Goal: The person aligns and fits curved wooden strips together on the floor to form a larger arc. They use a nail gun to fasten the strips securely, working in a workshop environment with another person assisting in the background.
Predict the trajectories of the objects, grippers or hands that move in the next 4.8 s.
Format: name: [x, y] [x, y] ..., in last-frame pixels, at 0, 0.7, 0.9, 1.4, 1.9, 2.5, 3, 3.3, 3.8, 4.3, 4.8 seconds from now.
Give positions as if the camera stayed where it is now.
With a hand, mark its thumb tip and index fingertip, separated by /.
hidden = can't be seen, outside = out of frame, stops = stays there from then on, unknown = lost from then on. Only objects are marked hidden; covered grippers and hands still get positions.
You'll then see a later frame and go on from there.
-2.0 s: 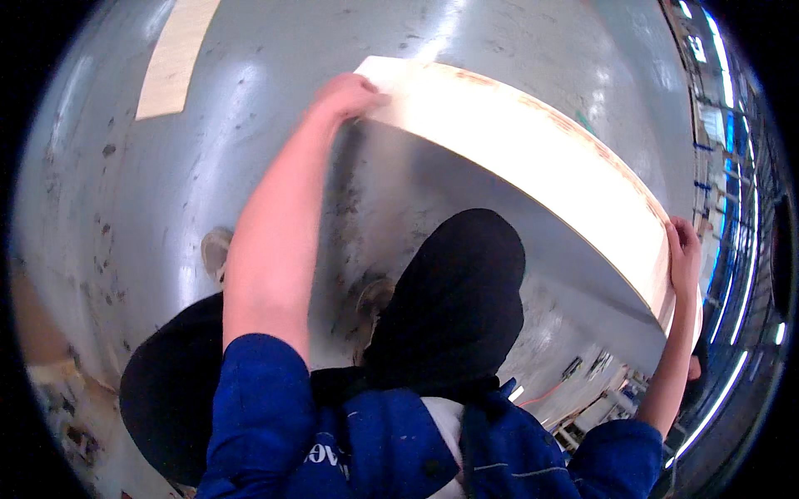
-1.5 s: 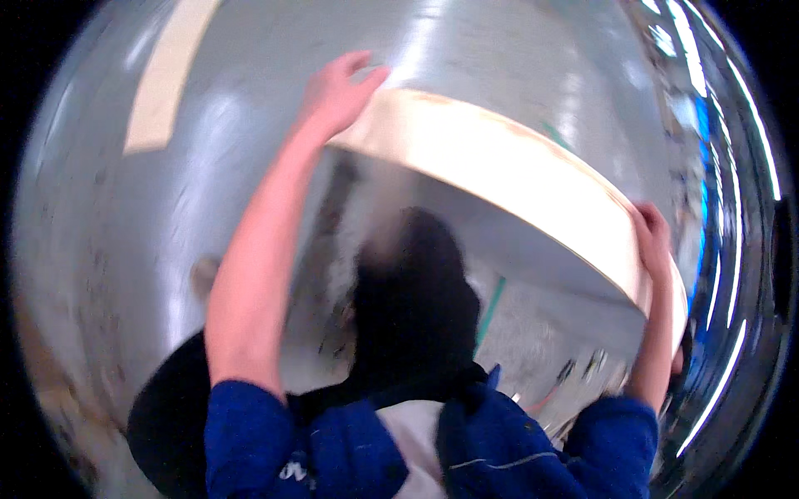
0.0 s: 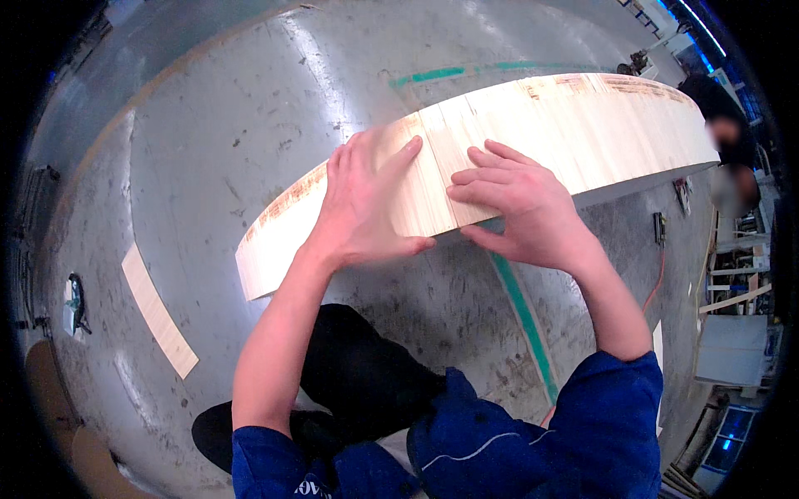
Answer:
long curved light wood strip: [456, 181] [445, 178] [441, 181] [444, 183] [453, 177] [443, 182] [432, 191] [369, 218] [380, 206] [382, 203] [349, 208]
left hand: [421, 239]/[417, 141] [425, 239]/[429, 150] [429, 238]/[430, 147] [430, 241]/[417, 145] [432, 232]/[417, 142] [436, 232]/[415, 145] [454, 243]/[380, 147] [365, 280]/[308, 225] [296, 296]/[270, 253] [300, 284]/[281, 204] [294, 271]/[276, 202]
right hand: [472, 226]/[461, 194] [476, 231]/[456, 207] [474, 232]/[459, 207] [479, 232]/[464, 210] [467, 122]/[457, 92] [460, 124]/[456, 98] [456, 166]/[437, 128] [441, 172]/[416, 136] [351, 164]/[357, 140] [352, 165]/[355, 140] [347, 161]/[350, 137]

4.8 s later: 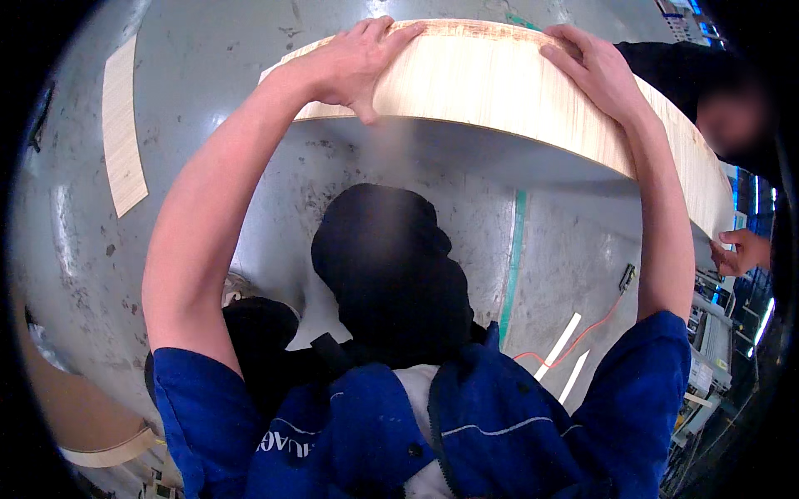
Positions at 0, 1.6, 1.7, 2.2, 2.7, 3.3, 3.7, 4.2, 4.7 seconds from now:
long curved light wood strip: [512, 85] [614, 137] [613, 136] [613, 136] [611, 135] [610, 134] [613, 135] [612, 136] [615, 147]
left hand: [375, 107]/[427, 23] [360, 129]/[418, 31] [363, 129]/[418, 32] [364, 134]/[419, 32] [366, 133]/[424, 36] [363, 133]/[420, 37] [369, 133]/[424, 37] [371, 133]/[425, 39] [396, 132]/[431, 41]
right hand: [552, 50]/[554, 35] [622, 183]/[630, 161] [622, 183]/[630, 162] [624, 184]/[630, 171] [623, 184]/[630, 174] [623, 184]/[630, 175] [625, 187]/[635, 176] [620, 186]/[631, 168] [616, 198]/[622, 179]

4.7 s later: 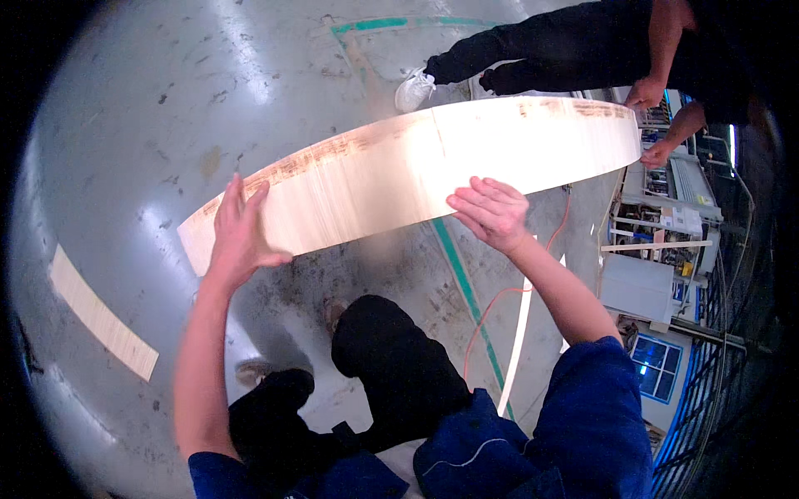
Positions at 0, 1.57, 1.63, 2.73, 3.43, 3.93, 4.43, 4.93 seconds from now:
long curved light wood strip: [437, 172] [434, 263] [436, 263] [457, 240] [435, 195] [397, 62] [362, 25] [322, 98]
left hand: [284, 261]/[263, 183] [420, 223]/[401, 141] [411, 236]/[403, 149] [411, 226]/[425, 140] [433, 213]/[418, 131] [276, 230]/[262, 249] [285, 251]/[265, 271] [474, 452]/[471, 452]
right hand: [458, 209]/[453, 197] [476, 216]/[464, 193] [472, 193]/[462, 167] [439, 134]/[436, 115] [447, 122]/[444, 112] [460, 77]/[456, 70] [448, 64]/[448, 65] [446, 158]/[423, 127]

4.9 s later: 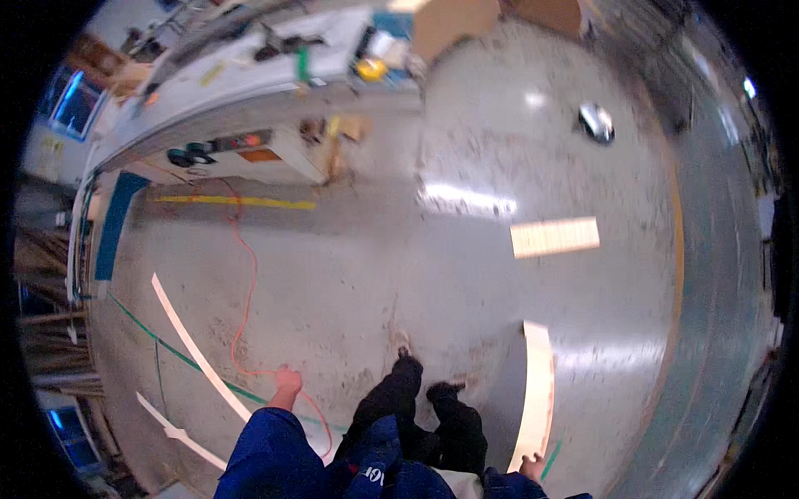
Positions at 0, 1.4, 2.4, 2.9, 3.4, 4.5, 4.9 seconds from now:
long curved light wood strip: [537, 418] outside stops
left hand: [302, 373]/[292, 365] [321, 399]/[327, 399] [292, 438]/[295, 432] outside outside outside outside
right hand: [524, 458]/[535, 454] [292, 215]/[299, 211] [164, 470]/[165, 467] unknown

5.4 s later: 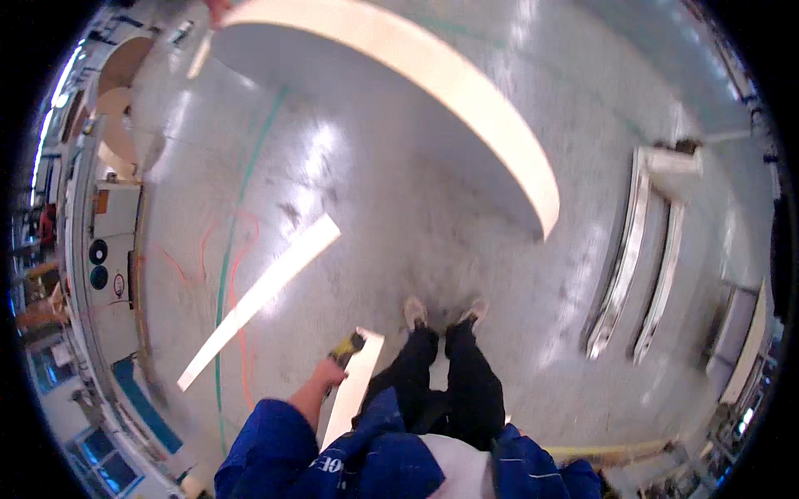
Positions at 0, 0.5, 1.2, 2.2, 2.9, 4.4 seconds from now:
long curved light wood strip: [406, 50] [406, 50] [406, 50] [406, 50] [406, 50] [234, 32]
yellow pneumatic nail gun: [345, 352] [288, 353] hidden hidden [136, 96] [209, 28]
left hand: [345, 375]/[334, 375] [298, 384]/[293, 390] [234, 252]/[236, 260] [132, 169]/[134, 176] [137, 103]/[139, 105] [207, 35]/[207, 36]
right hand: [490, 396]/[492, 395] [479, 270]/[478, 261] [324, 80]/[329, 85] [208, 60]/[211, 64] [194, 64]/[198, 69] [224, 37]/[230, 39]

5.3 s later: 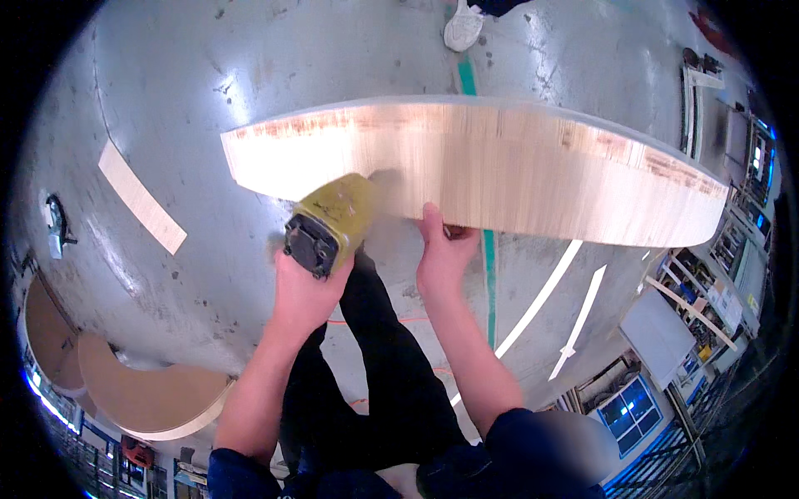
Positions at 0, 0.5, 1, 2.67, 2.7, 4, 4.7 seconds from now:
long curved light wood strip: [462, 178] [454, 207] [450, 215] [455, 171] stops
yellow pneumatic nail gun: [335, 225] [358, 258] [354, 281] [364, 265] [364, 266] [395, 291] [387, 289]
left hand: [349, 246]/[343, 225] [349, 295]/[341, 261] [363, 305]/[342, 271] [363, 316]/[351, 283] [364, 317]/[351, 283] [379, 324]/[365, 281] [385, 319]/[376, 285]
right hand: [429, 205]/[457, 198] [431, 229]/[455, 220] [424, 233]/[444, 223] [401, 213]/[420, 197] [402, 213]/[420, 197] [396, 207]/[418, 192] [459, 213]/[474, 205]

